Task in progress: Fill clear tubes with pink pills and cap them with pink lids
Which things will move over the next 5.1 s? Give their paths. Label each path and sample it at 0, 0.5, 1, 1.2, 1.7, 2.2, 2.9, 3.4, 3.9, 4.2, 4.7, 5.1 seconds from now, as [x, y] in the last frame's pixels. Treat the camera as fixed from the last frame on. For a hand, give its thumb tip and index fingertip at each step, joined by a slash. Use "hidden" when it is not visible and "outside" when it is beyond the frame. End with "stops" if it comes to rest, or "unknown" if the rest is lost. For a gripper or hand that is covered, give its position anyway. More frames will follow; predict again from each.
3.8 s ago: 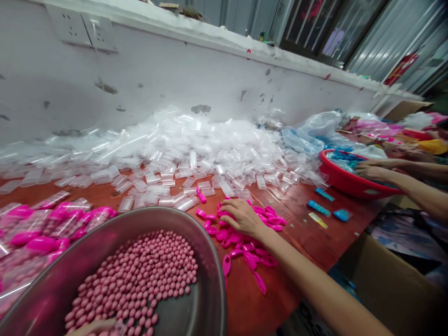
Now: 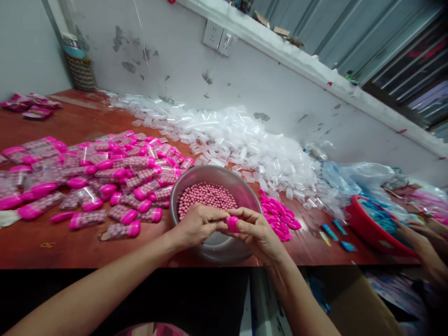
clear plastic pill tube: [225, 223] [174, 155] hidden hidden hidden hidden hidden hidden hidden hidden hidden hidden
pink hinged lid: [233, 224] [183, 151] hidden hidden hidden hidden hidden hidden hidden hidden hidden hidden
clear plastic pill tube: hidden hidden [246, 174] [246, 174] [216, 230] [196, 217] [218, 201] [223, 207] [219, 207] [219, 207] [215, 210] [221, 206]
pink hinged lid: hidden hidden hidden hidden hidden hidden hidden hidden hidden hidden [270, 204] [241, 203]
left hand: [228, 227]/[233, 232] [181, 161]/[177, 150] [190, 189]/[190, 178] [192, 192]/[194, 183] [189, 192]/[194, 186] [187, 192]/[195, 187] [217, 206]/[225, 200] [219, 209]/[217, 201] [224, 206]/[218, 200] [222, 207]/[219, 201] [223, 210]/[226, 210] [223, 208]/[227, 206]
right hand: [234, 224]/[229, 214] [256, 183]/[253, 179] [248, 182]/[246, 180] [247, 183]/[248, 179] [221, 239]/[221, 230] [196, 225]/[198, 217] [219, 210]/[220, 194] [236, 214]/[236, 210] [289, 238]/[283, 233] [285, 240]/[283, 239] [267, 208]/[265, 207] [256, 206]/[252, 198]

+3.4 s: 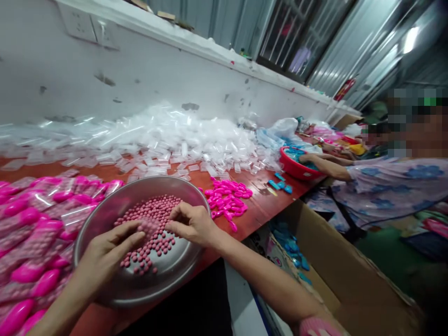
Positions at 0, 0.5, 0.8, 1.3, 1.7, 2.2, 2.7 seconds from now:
clear plastic pill tube: [149, 229] [144, 231] [145, 231] [121, 247] [133, 235] [134, 239] [125, 251]
pink hinged lid: hidden hidden hidden [212, 192] [168, 213] [153, 218] [137, 243]
left hand: [144, 233]/[145, 223] [146, 229]/[145, 221] [145, 231]/[148, 222] [122, 246]/[143, 236] [133, 238]/[146, 229] [133, 243]/[146, 238] [131, 249]/[144, 253]
right hand: [164, 229]/[167, 223] [243, 212]/[238, 209] [241, 215]/[239, 214] [210, 198]/[211, 196] [183, 209]/[177, 202] [148, 222]/[150, 209] [141, 250]/[138, 246]

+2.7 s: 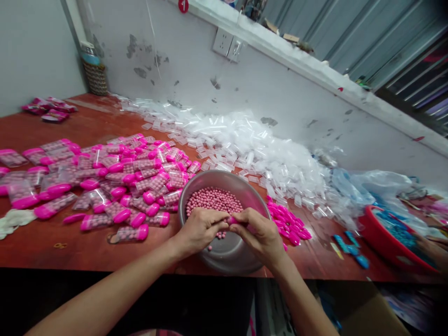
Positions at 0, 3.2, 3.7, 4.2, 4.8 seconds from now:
clear plastic pill tube: hidden hidden hidden [249, 172] [227, 231]
right hand: [233, 227]/[232, 223] [289, 223]/[288, 214] [251, 178]/[248, 176] [250, 178]/[251, 175] [232, 238]/[229, 232]

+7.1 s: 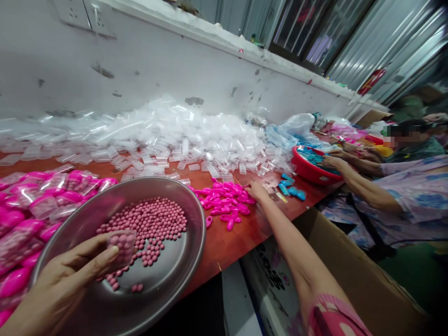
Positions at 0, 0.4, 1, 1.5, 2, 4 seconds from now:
clear plastic pill tube: [122, 247] [124, 249] [96, 264] [97, 278] [93, 270] hidden
pink hinged lid: [248, 188] [222, 185] [130, 236] [111, 270] [116, 255] hidden
left hand: [115, 250]/[116, 236] [120, 252]/[132, 237] [93, 267]/[115, 262] [97, 280]/[121, 272] [87, 270]/[116, 246] [65, 270]/[69, 244]
right hand: [244, 186]/[246, 185] [218, 190]/[219, 182] [129, 244]/[126, 229] [119, 276]/[109, 275] [141, 249]/[140, 234] unknown

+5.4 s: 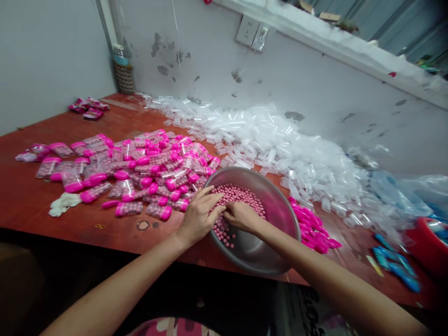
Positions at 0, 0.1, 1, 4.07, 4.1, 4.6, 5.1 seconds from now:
clear plastic pill tube: [225, 211] [227, 218] [259, 207] [307, 274] [305, 273] [273, 263] [266, 240]
pink hinged lid: hidden hidden hidden [327, 284] [322, 281] [286, 266] [285, 243]
left hand: [222, 206]/[227, 196] [222, 206]/[227, 196] [259, 213]/[263, 209] [312, 285]/[315, 278] [305, 280]/[313, 276] [272, 265]/[289, 265] [274, 240]/[282, 232]
right hand: [225, 214]/[227, 215] [223, 222]/[227, 219] [266, 217]/[262, 204] [329, 294]/[314, 274] [325, 290]/[312, 272] [290, 275]/[280, 254] [315, 253]/[294, 234]

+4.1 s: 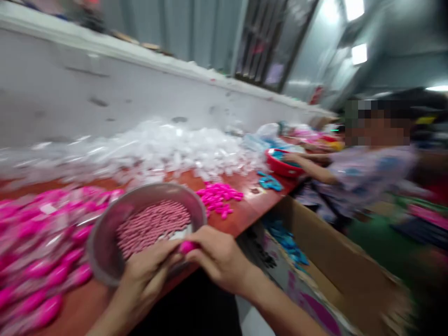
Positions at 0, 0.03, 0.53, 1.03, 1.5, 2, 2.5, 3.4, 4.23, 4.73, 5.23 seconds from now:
clear plastic pill tube: [178, 250] [177, 251] [159, 263] [137, 253] [139, 254] [33, 228] hidden hidden hidden hidden hidden
pink hinged lid: [188, 246] [185, 247] [165, 258] [157, 240] [150, 247] [47, 219] [73, 222] hidden hidden hidden hidden
clear plastic pill tube: hidden hidden hidden hidden hidden hidden [174, 173] [156, 249] [125, 229] [149, 228] hidden
left hand: [181, 256]/[186, 248] [177, 257]/[184, 247] [157, 266]/[172, 253] [140, 248]/[151, 233] [142, 251]/[156, 241] [33, 226]/[23, 218] [78, 250]/[76, 231] [94, 248]/[101, 234] [117, 236]/[125, 218] [145, 228]/[149, 223] unknown
right hand: [188, 253]/[180, 247] [186, 253]/[178, 246] [170, 262]/[156, 253] [169, 233]/[164, 227] [145, 241]/[143, 238] [172, 170]/[176, 175] [172, 176]/[175, 174] [157, 252]/[161, 243] [128, 237]/[124, 227] [220, 191]/[218, 192] [238, 192]/[236, 190]

